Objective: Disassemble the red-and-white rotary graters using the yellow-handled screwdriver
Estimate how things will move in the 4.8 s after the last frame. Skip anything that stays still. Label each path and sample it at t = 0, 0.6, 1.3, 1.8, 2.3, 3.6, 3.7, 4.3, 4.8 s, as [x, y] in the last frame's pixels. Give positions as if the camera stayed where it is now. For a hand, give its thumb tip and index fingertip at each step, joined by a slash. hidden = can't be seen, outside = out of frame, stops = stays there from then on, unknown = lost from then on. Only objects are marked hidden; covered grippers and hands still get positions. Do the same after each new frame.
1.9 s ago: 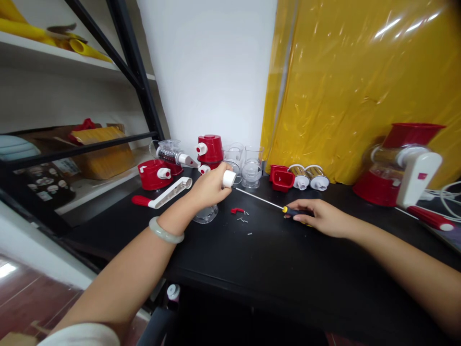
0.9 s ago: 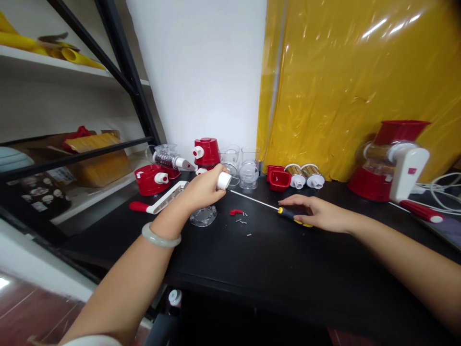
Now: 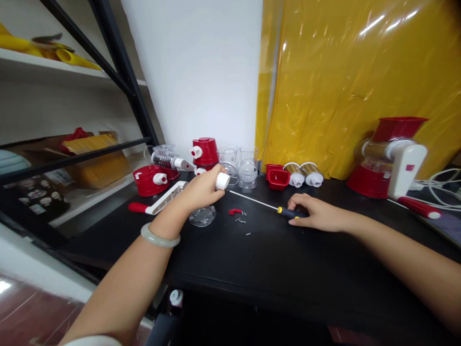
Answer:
yellow-and-black screwdriver: [279, 210] [279, 211] [280, 195] [288, 181] [287, 182] [289, 182] [289, 182] [287, 183] [284, 185]
white crank arm with red grip: [222, 183] [222, 183] [215, 174] stops
left hand: [221, 191]/[226, 178] [220, 191]/[225, 179] [218, 181]/[218, 166] stops
right hand: [288, 224]/[290, 215] [298, 227]/[287, 211] [296, 202]/[295, 199] [314, 181]/[308, 179] [313, 182]/[306, 180] [313, 182]/[307, 180] [313, 182]/[306, 180] [310, 185]/[306, 180] [312, 172]/[301, 177]

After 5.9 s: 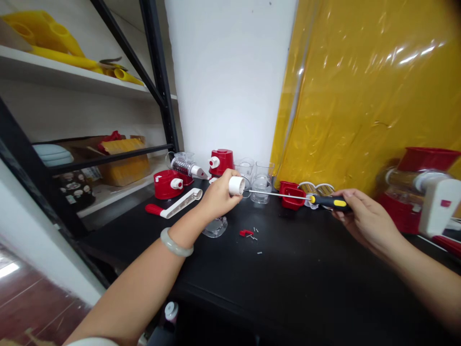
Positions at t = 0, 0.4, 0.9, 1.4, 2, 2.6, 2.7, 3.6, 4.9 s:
yellow-and-black screwdriver: [309, 199] [309, 201] [311, 199] [309, 208] [307, 217] [316, 210] [314, 209] [324, 221] [324, 221]
white crank arm with red grip: [236, 187] [237, 189] [236, 188] [223, 183] [244, 211] [242, 217] [240, 213] [251, 193] [245, 177]
left hand: [238, 195]/[239, 181] [239, 197]/[241, 183] [237, 196]/[240, 182] [229, 169]/[215, 157] [252, 232]/[254, 209] [261, 225]/[259, 210] [264, 220]/[258, 205] [263, 212]/[253, 185] [243, 184]/[234, 163]

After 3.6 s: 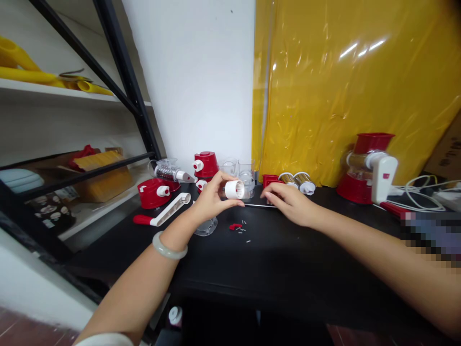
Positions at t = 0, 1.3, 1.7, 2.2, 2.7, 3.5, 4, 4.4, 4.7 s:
white crank arm with red grip: [232, 191] [225, 178] [232, 185] [237, 196] [238, 199] [244, 200] [239, 193] [237, 206] [238, 211]
flat white crank cover: hidden [263, 186] [266, 225] stops
small red plastic latch: hidden [220, 176] [221, 181] [234, 195] [239, 199] [247, 200] [235, 187] [239, 193] [242, 197]
left hand: [244, 206]/[234, 184] [224, 184]/[214, 166] [226, 183]/[221, 172] [240, 197]/[236, 185] [244, 203]/[244, 191] [247, 211]/[251, 191] [235, 190]/[231, 170] [237, 190]/[243, 175] [243, 194]/[249, 180]
right hand: [266, 195]/[266, 202] [263, 183]/[273, 195] [262, 224]/[268, 227] [249, 204]/[244, 203] [248, 207]/[249, 206] [250, 208]/[253, 206] [253, 196]/[249, 192] [248, 201]/[243, 179] [247, 203]/[239, 182]

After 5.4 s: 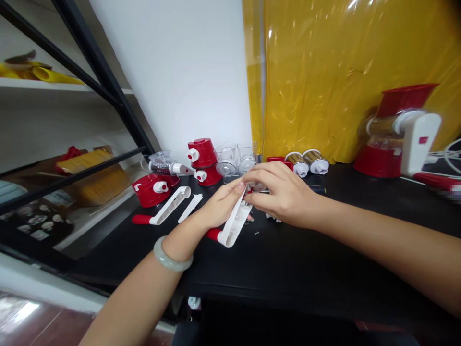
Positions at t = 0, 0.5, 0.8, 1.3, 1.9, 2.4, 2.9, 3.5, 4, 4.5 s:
white crank arm with red grip: [236, 216] [235, 220] [233, 215] [226, 197] [237, 214] [237, 214] [237, 212] [214, 189] [166, 203] [187, 194]
small red plastic latch: [249, 192] [250, 196] [246, 197] [230, 182] [247, 196] hidden hidden [247, 205] stops
left hand: [249, 184]/[258, 182] [254, 190]/[261, 194] [250, 186]/[258, 179] [236, 167]/[240, 180] [254, 188]/[252, 198] [257, 189]/[256, 195] [254, 191]/[252, 201] [229, 168]/[229, 179] [181, 187]/[172, 194] [189, 194]/[184, 193]
right hand: [250, 196]/[245, 196] [251, 202]/[249, 206] [251, 206]/[243, 205] [255, 207]/[258, 209] [249, 200]/[242, 177] [251, 196]/[244, 189] [251, 198]/[246, 193] [263, 171]/[261, 166] [285, 192]/[275, 197] [291, 179]/[288, 181]

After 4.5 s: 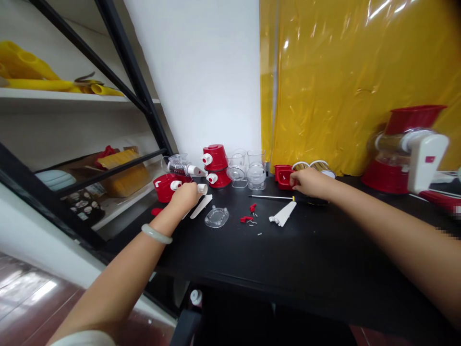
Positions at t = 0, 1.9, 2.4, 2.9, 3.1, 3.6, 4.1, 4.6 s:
yellow-and-black screwdriver: [292, 198] [303, 195] [303, 196] [303, 198] [305, 201] [307, 204] stops
white crank arm with red grip: [199, 193] [196, 203] [197, 202] [197, 197] [196, 197] [197, 196] [197, 196] [187, 203]
white crank arm with red grip: [160, 210] [184, 200] [190, 195] [192, 193] [191, 193] [192, 192] [193, 192] [183, 200]
left hand: [201, 193]/[196, 192] [189, 194]/[182, 191] [203, 204]/[192, 192] [193, 204]/[190, 187] [193, 204]/[189, 190] [196, 203]/[189, 201] [199, 198]/[192, 192] [213, 202]/[210, 197]
right hand: [296, 187]/[293, 188] [315, 197]/[308, 195] [314, 197]/[307, 195] [314, 200]/[307, 197] [313, 201]/[307, 198] [304, 189]/[305, 190] [307, 185]/[308, 187] [266, 208]/[263, 211]

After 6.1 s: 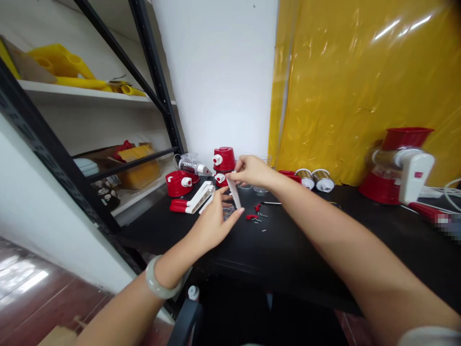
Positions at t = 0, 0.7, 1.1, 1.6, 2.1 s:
flat white crank cover: [233, 191] [202, 197] [205, 202] stops
left hand: [237, 208]/[228, 189] [200, 202]/[198, 198] [160, 202]/[161, 199] [262, 197]/[262, 196] [263, 196]/[265, 195]
right hand: [225, 178]/[233, 175] [206, 189]/[208, 184] [226, 191]/[230, 193] [274, 195]/[272, 198] [272, 201]/[269, 204]

